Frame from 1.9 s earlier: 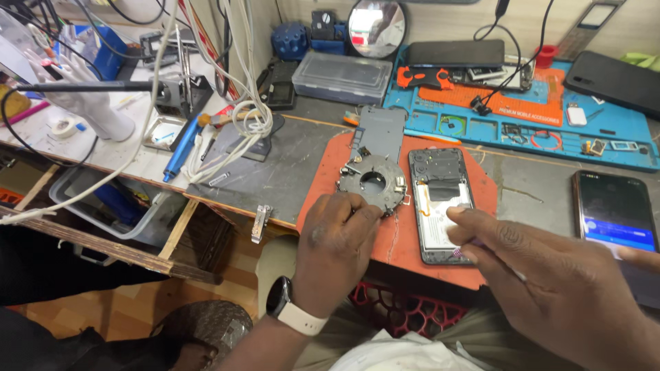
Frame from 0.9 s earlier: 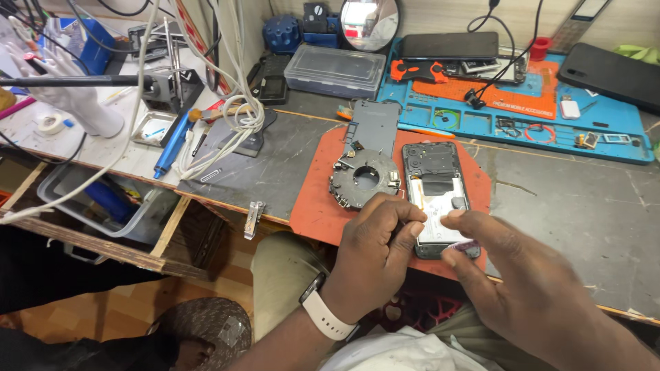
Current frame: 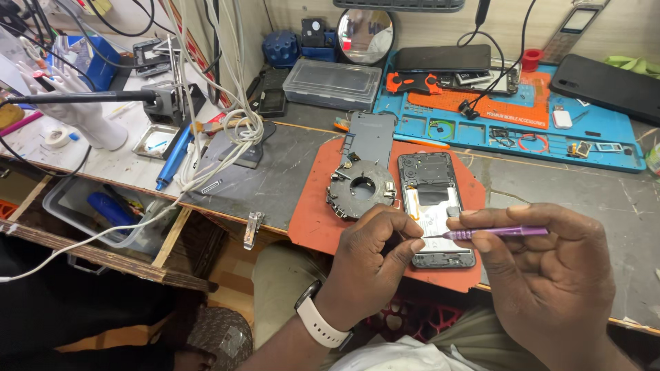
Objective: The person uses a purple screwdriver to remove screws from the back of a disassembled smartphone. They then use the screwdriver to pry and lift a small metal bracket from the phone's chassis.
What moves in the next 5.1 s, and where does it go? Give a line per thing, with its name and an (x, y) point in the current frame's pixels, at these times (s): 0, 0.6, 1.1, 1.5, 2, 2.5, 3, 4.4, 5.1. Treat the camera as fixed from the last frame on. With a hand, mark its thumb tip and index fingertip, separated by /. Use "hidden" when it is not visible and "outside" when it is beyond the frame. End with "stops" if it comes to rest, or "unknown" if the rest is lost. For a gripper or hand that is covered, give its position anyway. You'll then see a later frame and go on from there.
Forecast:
purple precision screwdriver: (489, 233) (486, 236) (487, 236) (493, 230) (492, 232) (488, 231) (501, 237) (497, 244) (499, 245)
left hand: (421, 243)/(413, 233) (419, 242)/(416, 234) (421, 241)/(416, 233) (422, 240)/(415, 235) (423, 242)/(415, 235) (430, 250)/(415, 231) (428, 257)/(415, 229) (435, 268)/(433, 248) (436, 262)/(437, 251)
right hand: (484, 237)/(520, 209) (482, 240)/(517, 215) (481, 240)/(516, 217) (489, 234)/(526, 210) (485, 234)/(523, 212) (487, 233)/(525, 208) (497, 247)/(516, 205) (492, 248)/(525, 216) (497, 246)/(532, 214)

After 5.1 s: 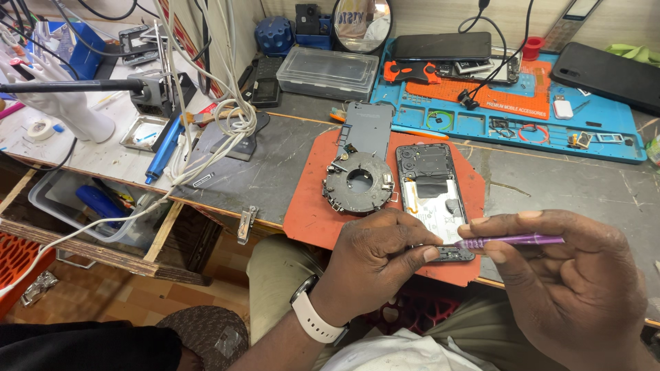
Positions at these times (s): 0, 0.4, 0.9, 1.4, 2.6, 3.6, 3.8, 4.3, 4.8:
purple precision screwdriver: (501, 241) (508, 240) (503, 240) (504, 240) (485, 236) (465, 234) (465, 233) (469, 224) (459, 234)
left hand: (435, 258)/(437, 246) (436, 255)/(437, 243) (435, 256)/(439, 244) (435, 261)/(433, 236) (419, 250)/(425, 228) (370, 220)/(365, 211) (367, 219)/(366, 208) (367, 217)/(367, 208) (364, 215)/(361, 208)
right hand: (500, 242)/(536, 209) (500, 243)/(523, 211) (498, 242)/(527, 210) (498, 242)/(526, 209) (464, 250)/(480, 205) (459, 249)/(452, 203) (459, 243)/(453, 207) (457, 240)/(457, 189) (451, 250)/(455, 191)

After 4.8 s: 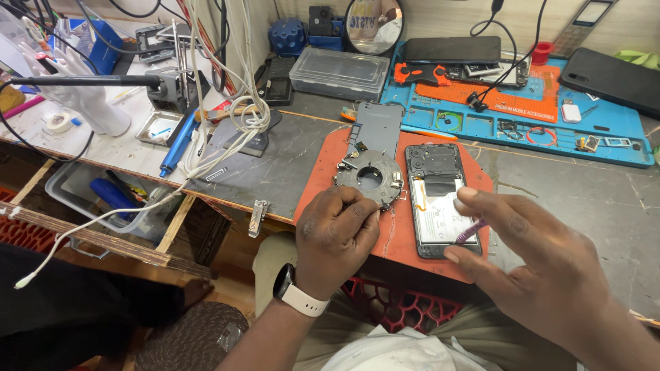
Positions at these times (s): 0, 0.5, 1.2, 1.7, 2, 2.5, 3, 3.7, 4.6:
purple precision screwdriver: (470, 231) (476, 232) (483, 235) (508, 228) (463, 251) (427, 253) (428, 255) (499, 173) (503, 128)
right hand: (462, 246)/(468, 189) (465, 250)/(480, 189) (467, 254)/(487, 192) (490, 239)/(493, 182) (459, 258)/(446, 198) (454, 253)/(417, 197) (452, 260)/(425, 214) (471, 179)/(473, 177) (462, 142)/(466, 143)

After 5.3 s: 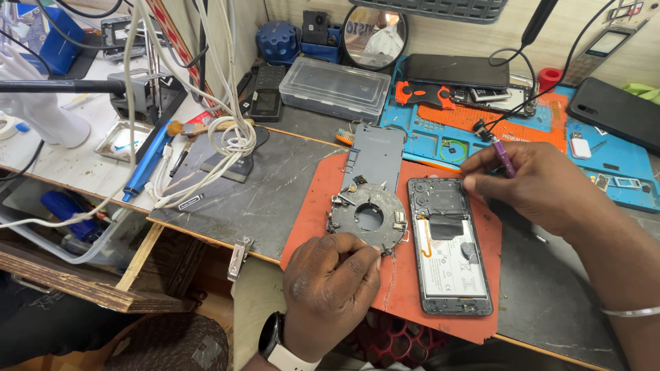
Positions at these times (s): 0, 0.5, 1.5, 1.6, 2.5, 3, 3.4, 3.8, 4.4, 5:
purple precision screwdriver: (508, 167) (512, 165) (541, 158) (540, 158) (551, 138) (559, 137) (561, 137) (529, 156) (505, 162) (494, 164)
left hand: (374, 259)/(373, 252) (376, 260)/(376, 251) (473, 192)/(475, 173) (475, 184)/(474, 174) (472, 142)/(459, 152) (473, 138)/(461, 149) (479, 143)/(464, 148) (453, 99)/(440, 134) (416, 70)/(423, 116) (414, 64)/(412, 112)
right hand: (467, 178)/(468, 180) (510, 165)/(521, 142) (534, 157)/(550, 137) (532, 157)/(548, 137) (554, 138)/(575, 119) (564, 136)/(584, 117) (569, 135)/(589, 116) (519, 162)/(551, 116) (495, 170)/(506, 129) (484, 161)/(491, 126)

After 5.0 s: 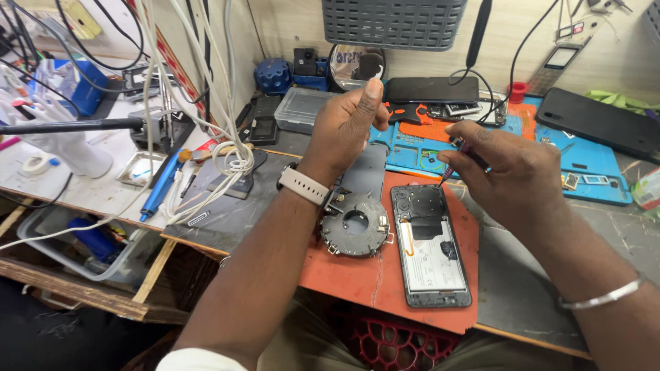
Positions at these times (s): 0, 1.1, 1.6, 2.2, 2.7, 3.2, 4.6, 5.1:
purple precision screwdriver: (454, 162) (460, 172) (459, 170) (470, 136) (459, 141) (460, 140) (520, 278) (506, 283)
left hand: (377, 83)/(384, 123) (367, 266)/(367, 255) (382, 162)/(378, 157) (403, 148)/(400, 146) (409, 158)/(404, 154) (410, 158)/(405, 154) (399, 116)/(381, 130) (399, 117)/(374, 136)
right hand: (445, 160)/(447, 130) (451, 162)/(456, 135) (449, 169)/(449, 133) (459, 146)/(490, 126) (450, 145)/(482, 132) (448, 144)/(481, 126) (511, 281)/(549, 233) (506, 282)/(505, 256)

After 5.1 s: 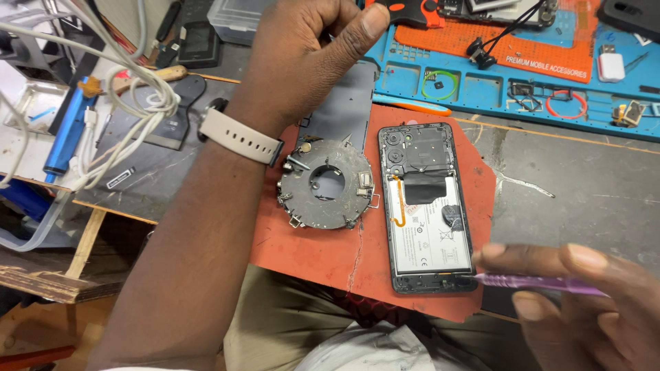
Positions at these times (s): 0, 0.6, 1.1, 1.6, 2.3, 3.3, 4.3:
purple precision screwdriver: (526, 283) (479, 289) (480, 289) (495, 280) (490, 274) (492, 281) (592, 249)
left hand: (383, 23)/(347, 58) (365, 23)/(336, 53) (368, 22)/(337, 52) (359, 13)/(337, 42) (246, 136)/(243, 131) (302, 254)/(280, 223) (360, 261)/(334, 236)
right hand: (527, 281)/(529, 246) (488, 299)/(489, 254) (491, 292)/(500, 256) (497, 272)/(518, 238) (486, 271)/(493, 247) (485, 289)/(521, 241) (558, 252)/outside

